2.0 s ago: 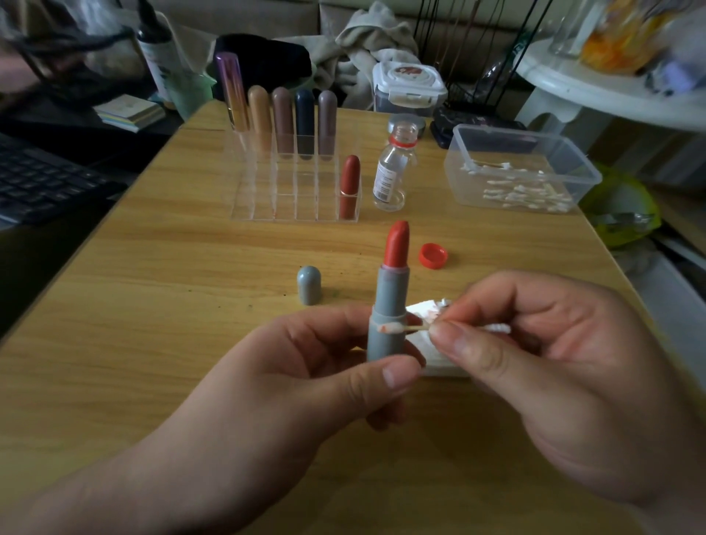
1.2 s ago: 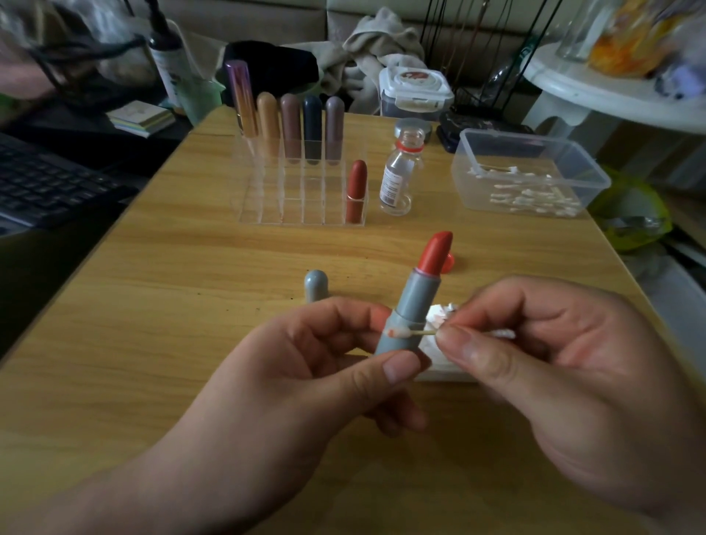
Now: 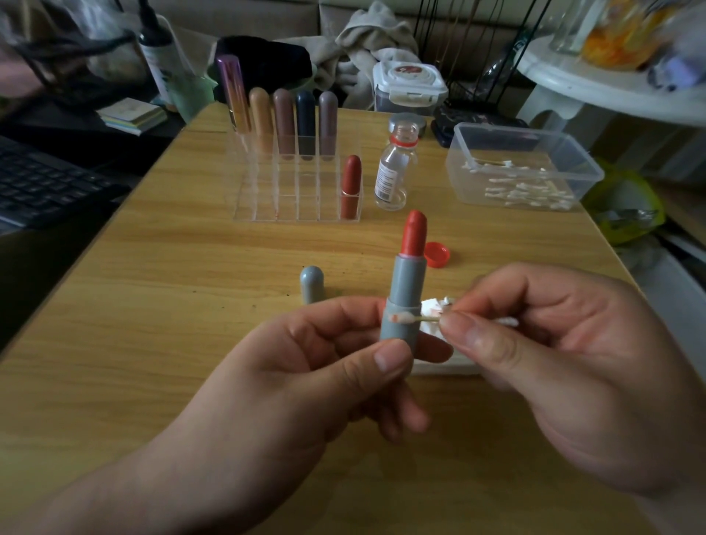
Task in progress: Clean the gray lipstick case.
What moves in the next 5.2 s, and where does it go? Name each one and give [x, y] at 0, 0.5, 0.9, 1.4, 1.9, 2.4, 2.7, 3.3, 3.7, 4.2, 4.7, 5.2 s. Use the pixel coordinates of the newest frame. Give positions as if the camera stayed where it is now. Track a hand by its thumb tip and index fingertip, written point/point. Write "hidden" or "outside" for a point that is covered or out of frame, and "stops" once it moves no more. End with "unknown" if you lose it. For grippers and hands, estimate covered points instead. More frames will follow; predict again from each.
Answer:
gray lipstick tube: [405, 296] [388, 292] [409, 295] [400, 302] [402, 303] [374, 309] [382, 312] [402, 309] [405, 311] [408, 311] [369, 297] [374, 305]
cotton swab: [450, 319] [450, 316] [452, 321] [459, 312] [450, 320] [448, 320] [450, 325] [447, 328] [437, 335] [446, 330] [493, 226] [455, 268]
left hand: [418, 345]/[434, 321] [424, 372]/[399, 307] [403, 352]/[430, 339] [413, 370]/[424, 343] [432, 387]/[429, 338] [431, 398]/[394, 329] [428, 419]/[414, 356] [428, 378]/[446, 343] [438, 396]/[400, 334] [436, 369]/[428, 350] [413, 356]/[389, 333] [410, 356]/[386, 340]
right hand: [457, 327]/[449, 333] [446, 327]/[448, 333] [459, 327]/[451, 330] [468, 312]/[455, 318] [459, 331]/[446, 329] [440, 333]/[449, 339] [454, 335]/[449, 339] [440, 334]/[445, 334] [446, 338]/[439, 342] [455, 338]/[445, 341] [487, 238]/[490, 240] [447, 271]/[457, 279]

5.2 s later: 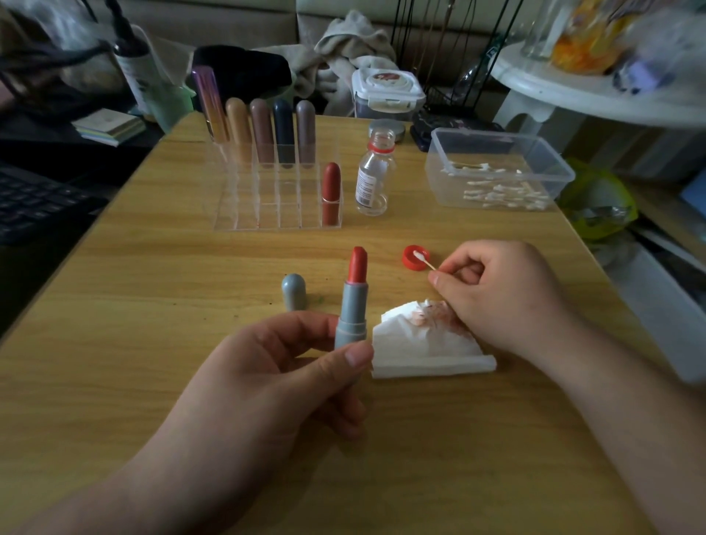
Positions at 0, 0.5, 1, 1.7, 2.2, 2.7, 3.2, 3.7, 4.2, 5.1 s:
gray lipstick tube: [353, 311] [392, 324] [379, 319] [367, 303] [401, 351] [426, 340] [440, 335] [439, 346] [439, 349] [430, 358]
stained white tissue: [427, 342] [431, 380] [440, 385] [402, 366] [386, 445] [406, 426] [424, 413] [423, 423] [432, 421] [428, 426]
left hand: [388, 360]/[367, 345] [416, 376]/[398, 345] [405, 386]/[394, 358] [399, 378]/[392, 342] [414, 444]/[396, 380] [400, 396]/[409, 366] [409, 381]/[413, 361] [405, 388]/[397, 364] [415, 417]/[377, 358] [411, 412]/[386, 366]
right hand: [428, 274]/[438, 281] [419, 347]/[402, 294] [404, 325]/[355, 333] [462, 324]/[421, 326] [409, 389]/[379, 359] [427, 384]/[430, 352] [430, 374]/[433, 340] [421, 392]/[425, 347] [411, 398]/[424, 349] [409, 399]/[417, 345]

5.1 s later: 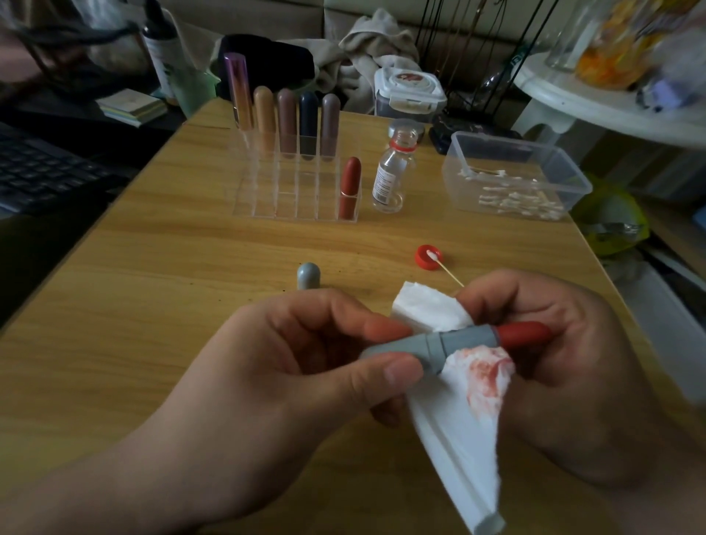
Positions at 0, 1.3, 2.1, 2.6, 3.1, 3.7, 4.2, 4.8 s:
gray lipstick tube: [450, 347] [387, 325] [386, 304] [306, 261] [347, 315] [332, 316] [345, 319] [324, 335]
stained white tissue: [457, 403] [416, 343] [439, 390] [398, 359] stops
left hand: [430, 397]/[404, 354] [386, 384]/[368, 349] [387, 344]/[387, 332] [320, 309]/[327, 292] [356, 384]/[316, 348] [378, 327]/[369, 343] [362, 304]/[383, 316] [357, 315]/[367, 317]
right hand: [423, 387]/[434, 337] [371, 374]/[366, 324] [432, 309]/[444, 268] [412, 299]/[423, 268] [306, 348]/[314, 330] [288, 385]/[330, 355] [318, 363]/[338, 371] [315, 391]/[299, 373]

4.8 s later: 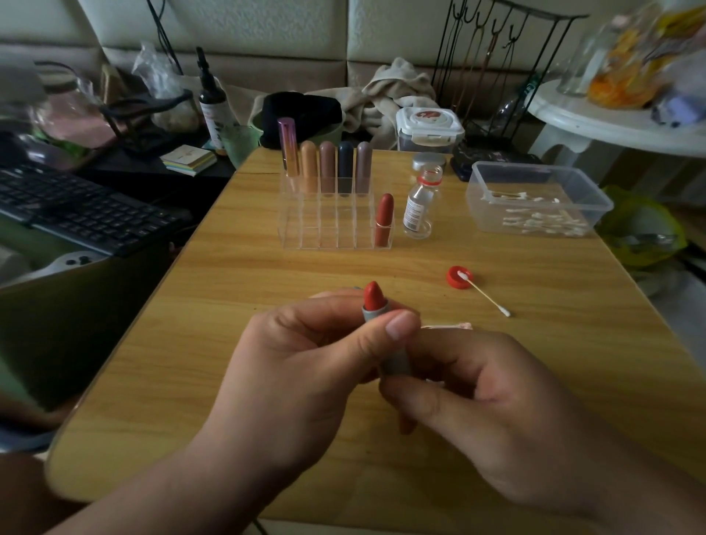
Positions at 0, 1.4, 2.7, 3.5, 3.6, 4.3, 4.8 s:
gray lipstick tube: [386, 342] [393, 340] [397, 340] [394, 337] [396, 342] [373, 187] [364, 224]
gray lipstick cap: hidden hidden [374, 302] [393, 289] [397, 297] [377, 155] [367, 201]
left hand: [414, 325]/[420, 327] [412, 291]/[403, 313] [368, 308]/[369, 290] [381, 349]/[388, 269] [382, 353]/[399, 276] [325, 259]/[323, 229] [322, 260]/[329, 248]
right hand: [381, 387]/[365, 375] [362, 371]/[377, 388] [378, 360]/[395, 284] [393, 348]/[391, 272] [399, 361]/[408, 258] [366, 180]/[358, 134] [358, 208]/[352, 187]

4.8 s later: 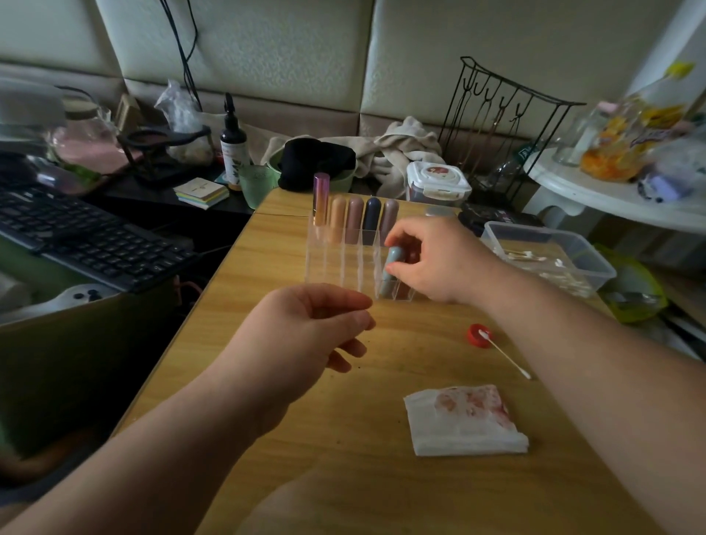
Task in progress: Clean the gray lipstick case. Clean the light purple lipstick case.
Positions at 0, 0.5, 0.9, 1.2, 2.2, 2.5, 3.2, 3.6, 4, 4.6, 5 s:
light purple lipstick tube: [387, 224] [387, 224] [389, 216] [422, 254] [458, 377] [455, 385] [385, 317] [357, 314] [362, 325] [396, 341] [461, 382]
light purple lipstick cap: [390, 208] [390, 208] [396, 193] [448, 218] [466, 328] [466, 337] [445, 323] [432, 307] [411, 316] [409, 330] [409, 330]
left hand: [363, 321]/[371, 309] [379, 328]/[385, 335] [381, 330]/[387, 335] [402, 325]/[391, 298] [470, 386]/[489, 391] [465, 392]/[482, 406] [395, 343]/[406, 339] [368, 338]/[377, 332] [382, 356]/[384, 335] [426, 387]/[421, 367] [512, 445]/[483, 410]
right hand: [386, 264]/[381, 243] [388, 206]/[390, 180] [393, 191]/[388, 179] [443, 234]/[438, 198] [471, 321]/[455, 323] [464, 332]/[451, 325] [459, 321]/[444, 304] [454, 308]/[425, 295] [407, 314]/[403, 306] [440, 350]/[437, 329] [457, 463]/[439, 429]

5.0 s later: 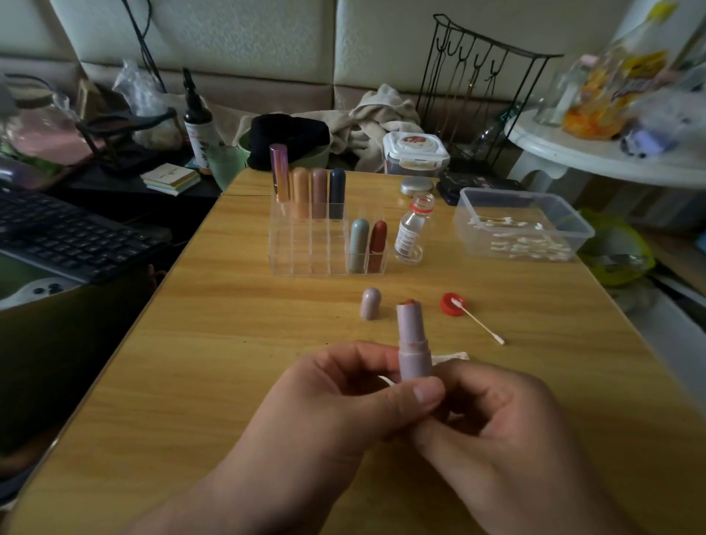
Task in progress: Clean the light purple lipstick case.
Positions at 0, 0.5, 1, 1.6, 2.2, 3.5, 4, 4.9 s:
stained white tissue: [447, 360] [447, 360] [447, 360] [447, 360] [447, 360] [473, 452] [462, 395] [491, 448]
light purple lipstick tube: [414, 349] [408, 366] [416, 377] [402, 368] [387, 362] [391, 377] [380, 375] [440, 363]
left hand: [452, 408]/[434, 375] [454, 399]/[441, 373] [420, 375]/[411, 358] [413, 352]/[409, 355] [418, 385]/[413, 388] [427, 418]/[420, 407] [425, 421]/[401, 373] [467, 416]/[445, 396]
right hand: [396, 430]/[390, 397] [384, 416]/[387, 401] [389, 431]/[391, 411] [397, 436]/[384, 418] [371, 447]/[368, 398] [437, 390]/[428, 381] [460, 338]/[454, 350] [462, 386]/[428, 379]

